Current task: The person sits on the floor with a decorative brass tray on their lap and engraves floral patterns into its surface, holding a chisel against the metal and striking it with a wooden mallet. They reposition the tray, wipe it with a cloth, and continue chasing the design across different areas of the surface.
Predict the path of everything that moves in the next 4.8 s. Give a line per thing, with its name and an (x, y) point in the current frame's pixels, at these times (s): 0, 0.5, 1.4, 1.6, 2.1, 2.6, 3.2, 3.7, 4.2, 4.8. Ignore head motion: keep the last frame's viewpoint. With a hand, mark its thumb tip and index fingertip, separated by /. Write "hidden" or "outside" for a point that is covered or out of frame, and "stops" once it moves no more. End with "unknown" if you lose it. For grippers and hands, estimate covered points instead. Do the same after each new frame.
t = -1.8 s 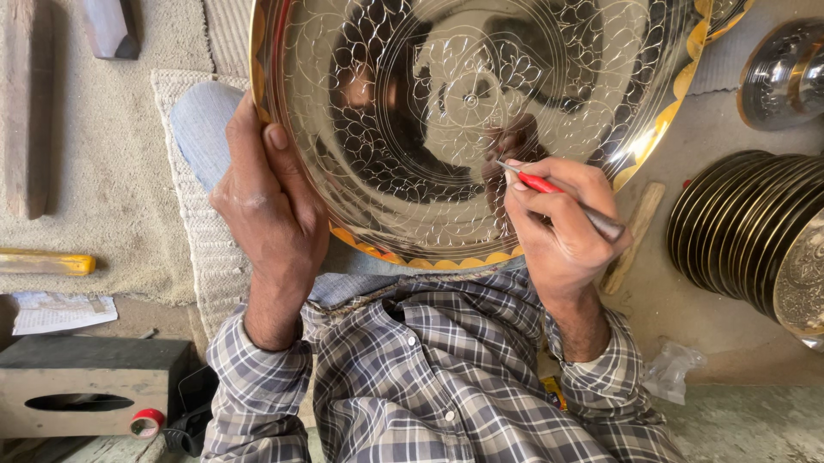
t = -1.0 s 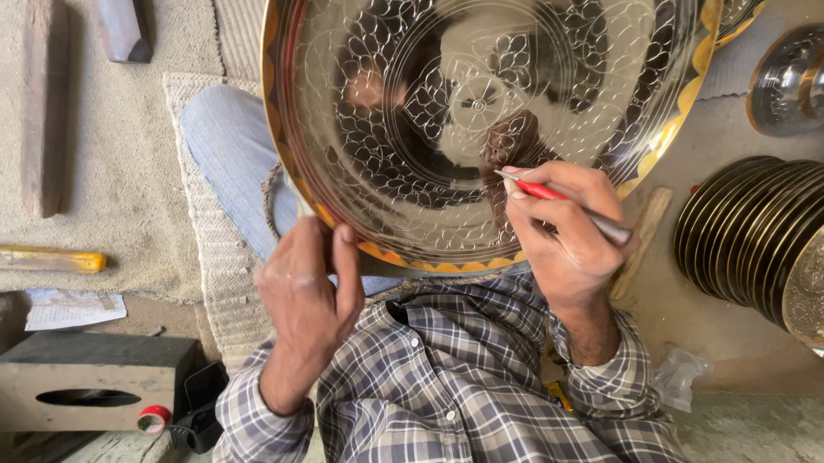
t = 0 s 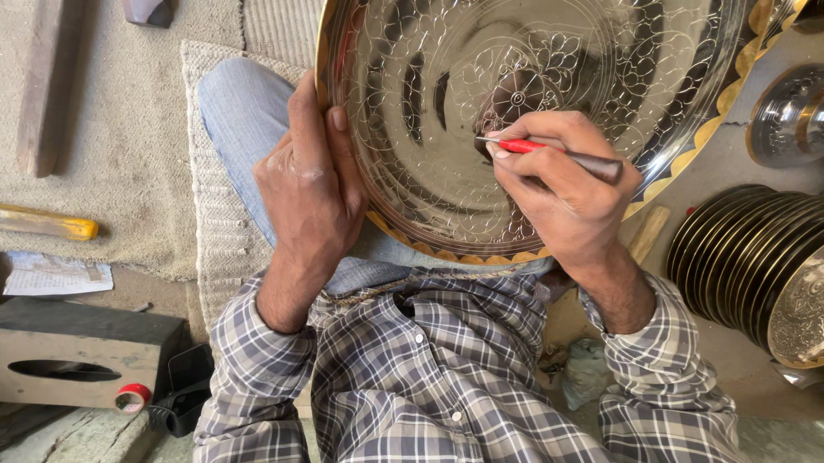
engraved brass tray: (528, 90) (528, 89) (529, 90) (530, 89) (517, 93) (509, 97) (501, 98) stops
red-banded metal chisel: (541, 150) (544, 155) (557, 167) (560, 167) (633, 184) (577, 199) (578, 179) (575, 178) (575, 182) (565, 196)
left hand: (330, 111)/(315, 75) (333, 110)/(317, 69) (332, 110)/(318, 65) (332, 108)/(318, 68) (346, 188)/(334, 198) (334, 184)/(330, 224) (299, 100)/(296, 71) (294, 109)/(293, 82) (295, 115)/(292, 88) (296, 115)/(292, 89)
right hand: (488, 158)/(508, 163) (491, 169)/(506, 168) (518, 194)/(523, 185) (521, 196)/(525, 185) (570, 173)/(593, 182) (533, 179)/(545, 191) (531, 168)/(544, 176) (530, 167)/(543, 175) (527, 168)/(541, 182) (521, 179)/(536, 194)

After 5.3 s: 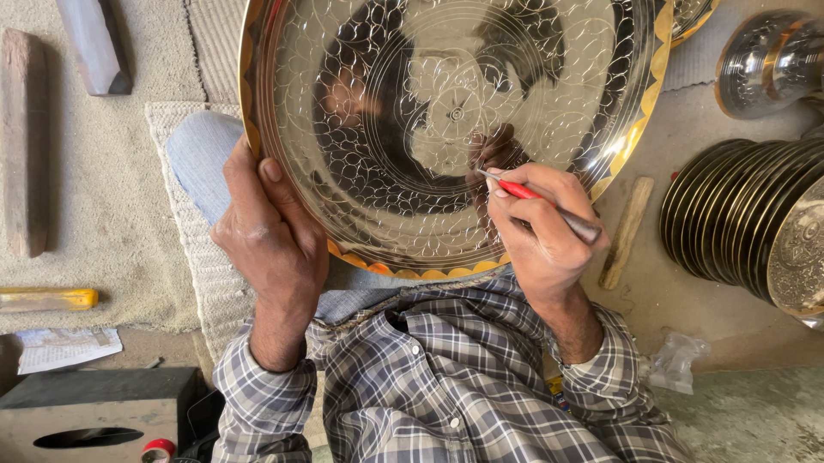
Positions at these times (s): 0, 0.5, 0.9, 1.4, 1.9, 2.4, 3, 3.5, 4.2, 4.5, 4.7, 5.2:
engraved brass tray: (456, 111) (456, 111) (458, 110) (480, 91) (484, 90) (483, 90) (483, 92) (483, 91) (477, 95) (472, 97) (470, 98) (465, 103)
red-banded metal chisel: (534, 198) (523, 212) (521, 198) (486, 148) (489, 147) (490, 152) (487, 162) (493, 179) (573, 199) (554, 220) (559, 205) (541, 176)
left hand: (262, 158)/(256, 130) (261, 157)/(255, 130) (268, 158)/(260, 124) (303, 170)/(284, 137) (309, 168)/(293, 136) (308, 168)/(291, 137) (307, 170)/(293, 137) (302, 165)/(298, 141) (324, 223)/(325, 237) (287, 176)/(292, 195) (348, 243)/(335, 267) (281, 173)/(252, 136)
right hand: (487, 186)/(503, 199) (476, 197)/(492, 210) (471, 192)/(490, 200) (435, 146)/(453, 154) (439, 143)/(458, 155) (440, 147)/(458, 162) (436, 164)/(453, 175) (445, 191)/(465, 196) (516, 191)/(536, 199) (505, 207)/(518, 216) (510, 193)/(524, 203) (494, 168)/(508, 178)

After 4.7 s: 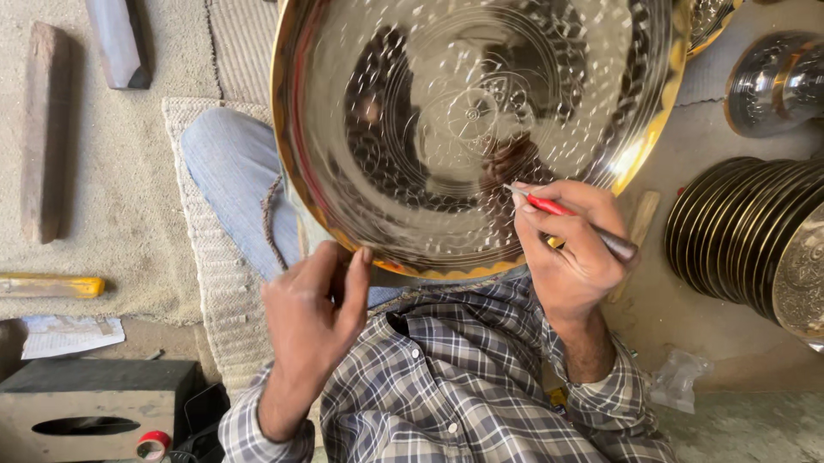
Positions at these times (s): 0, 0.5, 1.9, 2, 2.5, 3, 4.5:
engraved brass tray: (479, 105) (474, 109) (465, 110) (463, 110) (463, 109) (461, 110) (464, 98)
red-banded metal chisel: (564, 213) (547, 185) (539, 196) (539, 194) (542, 195) (536, 205) (520, 315)
left hand: (352, 242)/(339, 266) (291, 171)/(265, 133) (295, 199)/(270, 162) (297, 204)/(272, 169) (310, 219)/(286, 188) (309, 219)/(286, 187) (286, 256)/(298, 263)
right hand: (515, 200)/(528, 210) (500, 175)/(514, 185) (492, 182)/(509, 197) (492, 182)/(509, 198) (497, 181)/(513, 196) (491, 188)/(507, 202) (489, 286)/(477, 281)

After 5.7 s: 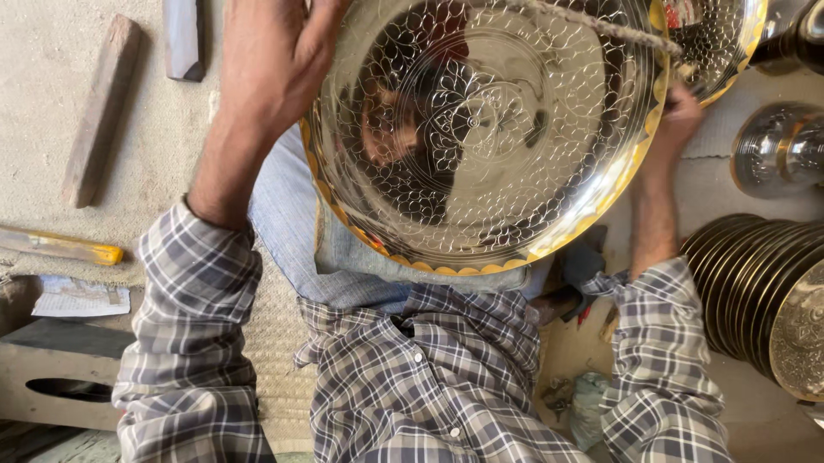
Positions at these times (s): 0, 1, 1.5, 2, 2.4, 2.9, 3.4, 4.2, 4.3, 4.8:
red-banded metal chisel: hidden hidden (698, 62) (712, 42) (725, 75) (597, 258) (511, 108) (513, 117) stops
dark wooden mallet: (556, 306) (556, 306) (556, 306) (556, 306) (556, 306) (556, 306) (546, 310) (749, 205) (759, 259) (789, 258)
braided rope: (586, 21) hidden hidden outside (505, 4) (569, 6) stops
left hand: outside outside outside (320, 28)/outside (310, 24)/outside (519, 294)/(568, 243) (515, 132)/(514, 88) (526, 127)/(515, 68) (525, 132)/(516, 72) (523, 133)/(522, 79)
right hand: (643, 53)/(644, 56) (633, 123)/(615, 130) (648, 33)/(647, 11) (668, 1)/(669, 26) (718, 37)/(708, 23) (561, 327)/(652, 212) (571, 315)/(557, 278) (700, 311)/(729, 227) (699, 292)/(745, 235) (739, 201)/(769, 196)

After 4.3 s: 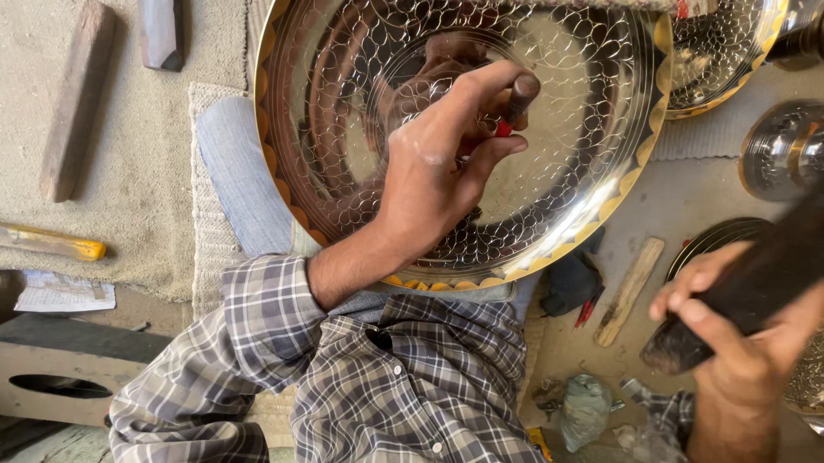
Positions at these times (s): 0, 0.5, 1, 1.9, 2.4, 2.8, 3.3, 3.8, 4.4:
red-banded metal chisel: (507, 122) (509, 122) (510, 124) (547, 137) (551, 151) (533, 137) (540, 148) (562, 183) (570, 191)
dark wooden mallet: (760, 277) (790, 271) (699, 76) (749, 149) (683, 158) (750, 142) (724, 156) (663, 223) (676, 253)
left hand: (520, 136)/(511, 73) (518, 137)/(517, 82) (518, 132)/(525, 81) (538, 158)/(577, 101) (541, 165)/(601, 114) (528, 158)/(549, 94) (536, 167)/(570, 112) (544, 189)/(621, 164) (533, 191)/(608, 192)
right hand: (695, 306)/(747, 249) (743, 208)/(774, 204) (731, 155)/(762, 115) (722, 228)/(773, 151) (681, 227)/(775, 172) (708, 224)/(707, 191) (707, 236)/(727, 195) (639, 285)/(718, 239) (595, 296)/(690, 290)

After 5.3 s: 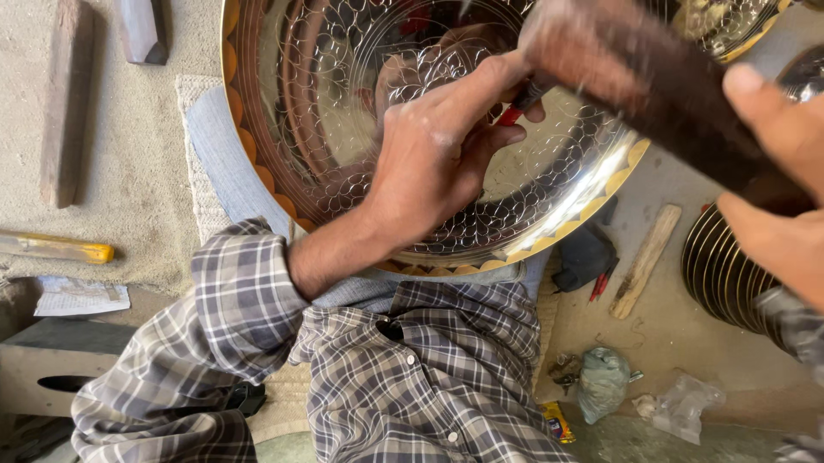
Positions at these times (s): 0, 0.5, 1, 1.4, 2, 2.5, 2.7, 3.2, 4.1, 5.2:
red-banded metal chisel: (515, 111) (485, 119) (561, 157) (559, 191) (543, 137) (503, 124) (485, 128) (535, 119) (561, 157) (556, 187)
dark wooden mallet: (669, 100) (662, 66) (684, 208) (703, 322) (728, 149) (731, 89) (736, 82) (750, 104) (733, 231) (652, 272)
left hand: (518, 122)/(531, 66) (503, 121)/(482, 85) (548, 166)/(616, 134) (522, 202)/(613, 204) (530, 152)/(575, 106) (502, 135)/(514, 91) (496, 128)/(487, 94) (541, 137)/(563, 82) (537, 161)/(603, 125) (528, 199)/(613, 206)
right hand: (718, 191)/(724, 175) (732, 115)/(721, 108) (608, 253)/(699, 215) (625, 288)/(752, 322) (676, 226)/(781, 172) (708, 152)/(726, 87) (709, 135)/(707, 91) (717, 198)/(722, 171) (659, 230)/(733, 168) (582, 272)/(670, 277)

